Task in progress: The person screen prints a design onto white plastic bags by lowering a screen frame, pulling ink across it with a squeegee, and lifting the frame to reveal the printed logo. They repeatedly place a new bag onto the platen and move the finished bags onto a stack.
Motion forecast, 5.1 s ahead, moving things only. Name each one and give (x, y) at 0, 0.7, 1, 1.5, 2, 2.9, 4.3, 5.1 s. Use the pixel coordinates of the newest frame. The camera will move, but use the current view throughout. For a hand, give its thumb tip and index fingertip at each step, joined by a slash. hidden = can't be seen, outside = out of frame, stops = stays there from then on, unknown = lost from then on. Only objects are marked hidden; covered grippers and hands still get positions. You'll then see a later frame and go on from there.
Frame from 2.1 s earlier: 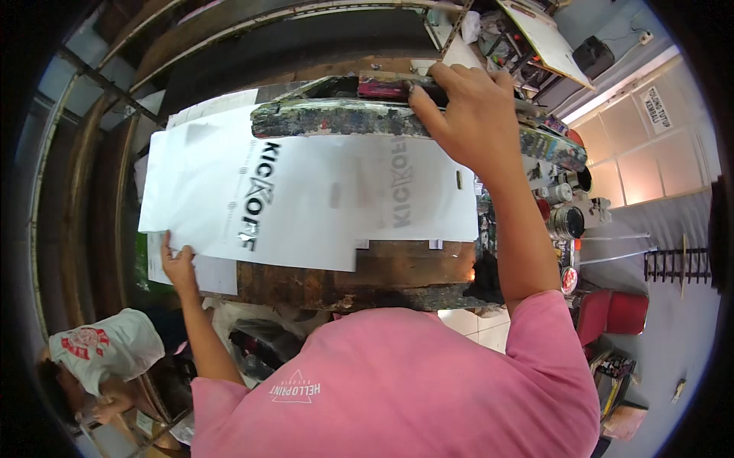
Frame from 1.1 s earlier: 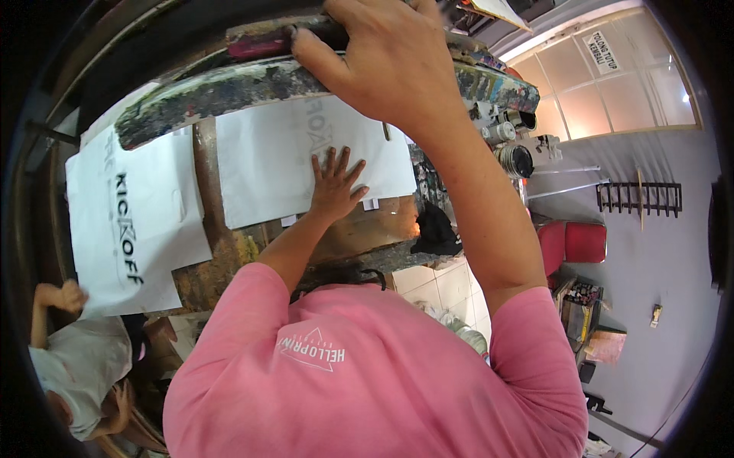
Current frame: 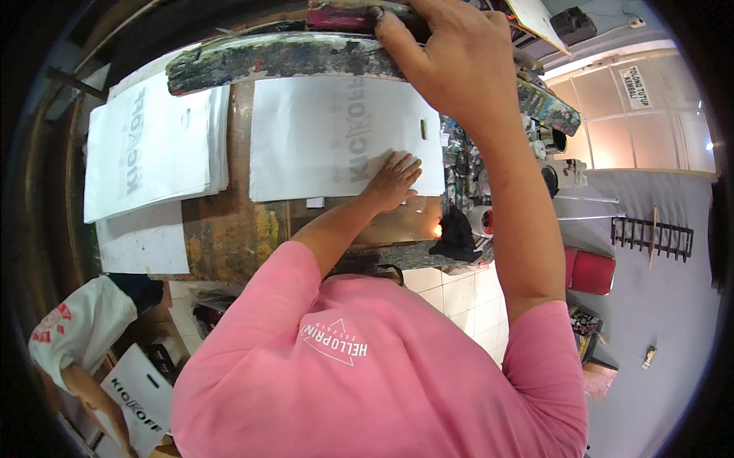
paint-stained screen printing frame: (367, 46) (365, 41) (369, 44) (376, 52) (367, 55) (370, 57) (365, 66) (376, 71)
wooden squeegee: (376, 17) (370, 16) (374, 17) (373, 21) (368, 23) (373, 30) (379, 44) (368, 42)
white KICKOFF plastic bag: (346, 137) (344, 138) (344, 139) (348, 144) (345, 142) (344, 143) (326, 164) (351, 169)
left hand: (415, 195)/(420, 171) (428, 208)/(436, 181) (428, 192)/(429, 178) (428, 202)/(426, 198) (430, 204)/(429, 198) (298, 201)/(300, 188) (284, 201)/(292, 186) (335, 232)/(321, 180)
right hand: (391, 19)/(423, 25) (380, 25)/(406, 11) (385, 23)/(414, 17) (387, 20)/(412, 16) (381, 27)/(409, 17) (391, 31)/(425, 36) (389, 53)/(409, 31) (383, 46)/(412, 49)

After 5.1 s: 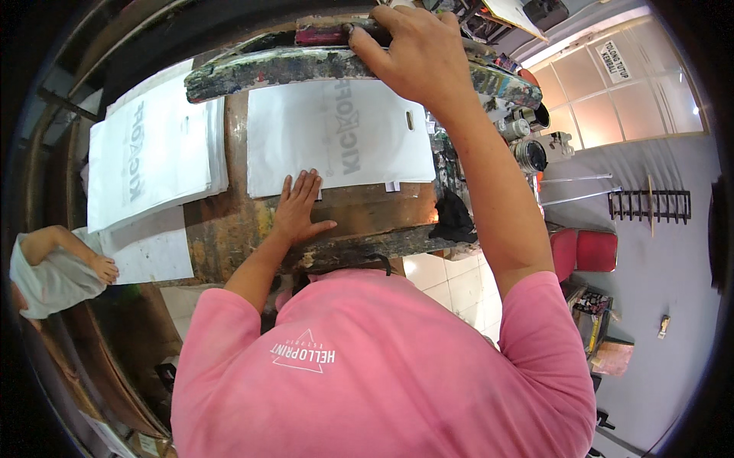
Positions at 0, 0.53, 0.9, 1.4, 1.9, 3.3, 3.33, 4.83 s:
paint-stained screen printing frame: (358, 55) (362, 47) (366, 65) (346, 120) (344, 125) (341, 127) (343, 127) (362, 9)
wooden squeegee: (349, 32) (356, 28) (358, 56) (356, 103) (344, 96) (335, 77) (336, 75) outside
white KICKOFF plastic bag: (338, 135) (338, 135) (338, 135) hidden hidden hidden hidden (347, 109)
left hand: (335, 224)/(318, 175) (333, 227)/(318, 176) (303, 181)/(283, 128) (249, 216)/(282, 217) (251, 226)/(280, 224) (251, 223)/(284, 235) (250, 224)/(283, 235) (293, 149)/(275, 129)
right hand: (361, 32)/(387, 35) (359, 30)/(386, 21) (355, 62)/(387, 19) (351, 114)/(341, 97) (327, 103)/(332, 92) (317, 83)/(322, 75) (316, 83)/(322, 76) outside

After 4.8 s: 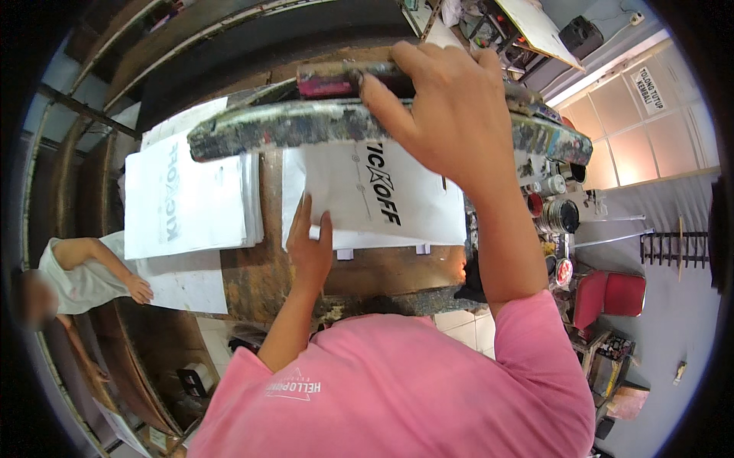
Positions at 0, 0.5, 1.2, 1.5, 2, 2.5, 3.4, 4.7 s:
paint-stained screen printing frame: (384, 103) (375, 123) (375, 178) (378, 177) (378, 178) (381, 176) (376, 176) (365, 144)
wooden squeegee: (365, 82) (368, 105) (397, 232) (380, 135) (379, 179) (385, 255) (383, 183) (371, 129)
white KICKOFF plastic bag: (376, 189) (243, 218) (171, 267) (171, 267) (171, 267) (171, 267) (171, 267) hidden
left hand: (324, 217)/(306, 196) (180, 268)/(158, 247) (262, 275)/(312, 253) (283, 274)/(318, 269) (286, 277)/(316, 270) (290, 265)/(323, 267) (289, 274)/(321, 273) (339, 264)/(306, 232)
right hand: (365, 88)/(406, 77) (374, 106)/(407, 89) (398, 234)/(387, 214) (371, 142)/(363, 130) (363, 191)/(367, 176) (373, 269)/(372, 250) (365, 190)/(374, 182) (378, 141)/(412, 127)

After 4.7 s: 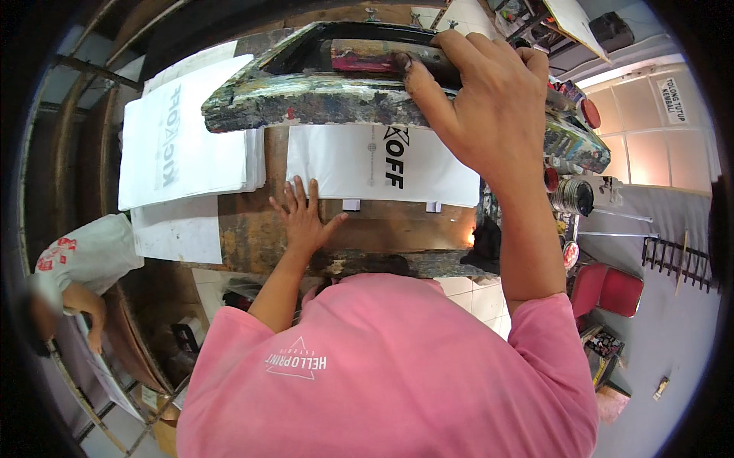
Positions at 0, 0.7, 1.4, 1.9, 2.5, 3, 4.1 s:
paint-stained screen printing frame: (396, 74) (407, 73) (397, 72) (402, 74) (408, 81) (410, 78) (391, 118)
wooden squeegee: (404, 60) (412, 61) (411, 56) (407, 51) (403, 49) (410, 53) (409, 181)
white KICKOFF plastic bag: (381, 158) (355, 191) (192, 170) (148, 214) stops
white KICKOFF plastic bag: hidden hidden (360, 171) (378, 153) (380, 157) (386, 171) (386, 171)
left hand: (344, 215)/(312, 180) (293, 167)/(278, 148) (148, 218)/(130, 221) (305, 200)/(315, 189) (316, 177)/(318, 170) (348, 199)/(349, 180) (242, 216)/(301, 184)
right hand: (411, 72)/(449, 65) (417, 64)/(448, 55) (422, 62)/(451, 50) (422, 56)/(448, 36) (419, 48)/(454, 57) (419, 61)/(448, 38) (412, 181)/(410, 157)

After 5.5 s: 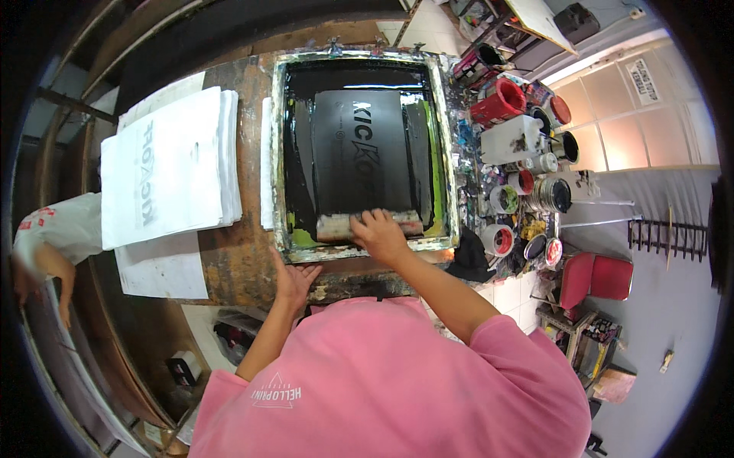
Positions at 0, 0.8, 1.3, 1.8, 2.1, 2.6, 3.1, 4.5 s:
paint-stained screen printing frame: (362, 152) (359, 152) (386, 142) (370, 96) (364, 71) (360, 93) (353, 103) (364, 119)
wooden squeegee: (369, 226) (362, 150) (384, 156) (368, 80) (354, 45) (362, 65) (362, 83) (377, 118)
white KICKOFF plastic bag: (353, 201) (353, 201) (353, 201) (353, 201) (356, 167) (347, 177) (342, 186) (145, 239)
left hand: (269, 246)/(302, 248) (262, 255)/(296, 257) (228, 240)/(276, 199) (329, 229)/(289, 202) (334, 219)/(295, 196) (326, 219)/(295, 195) (330, 228)/(287, 203) (239, 218)/(244, 187)
right hand: (357, 236)/(354, 216) (341, 157)/(351, 149) (369, 170)/(392, 149) (363, 92)/(403, 77) (364, 48)/(405, 35) (373, 70)/(406, 55) (370, 95)/(402, 71) (380, 138)/(400, 83)

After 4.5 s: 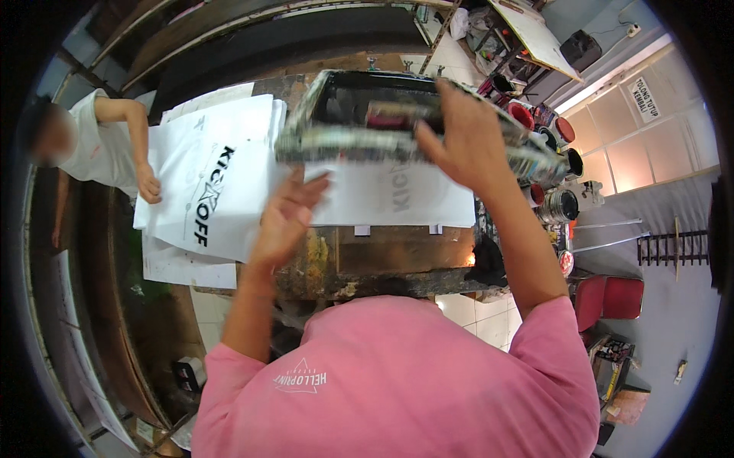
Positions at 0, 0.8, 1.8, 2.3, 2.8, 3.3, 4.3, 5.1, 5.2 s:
paint-stained screen printing frame: (407, 118) (390, 167) (391, 165) (391, 165) (415, 138) (413, 104) (388, 96) (388, 168) (388, 168)
wooden squeegee: (417, 118) (389, 116) (389, 165) (390, 146) (418, 159) (414, 96) (402, 92) (390, 114) (390, 118)
white KICKOFF plastic bag: (392, 189) (392, 189) (392, 189) (392, 189) (392, 189) (392, 189) (190, 197) (167, 189) (167, 189)
left hand: (288, 200)/(293, 177) (308, 252)/(330, 254) (311, 248)/(334, 257) (308, 249)/(333, 255) (314, 222)/(331, 197) (366, 224)/(331, 199) (164, 211)/(138, 202) (301, 251)/(322, 253) (301, 251)/(322, 253)
right hand: (419, 132)/(434, 93) (376, 122)/(376, 113) (376, 176)/(376, 160) (375, 150)/(380, 145) (410, 171)/(424, 155) (414, 102)/(441, 96) (419, 100)/(436, 72) (376, 120)/(377, 113) (376, 123)/(378, 116)

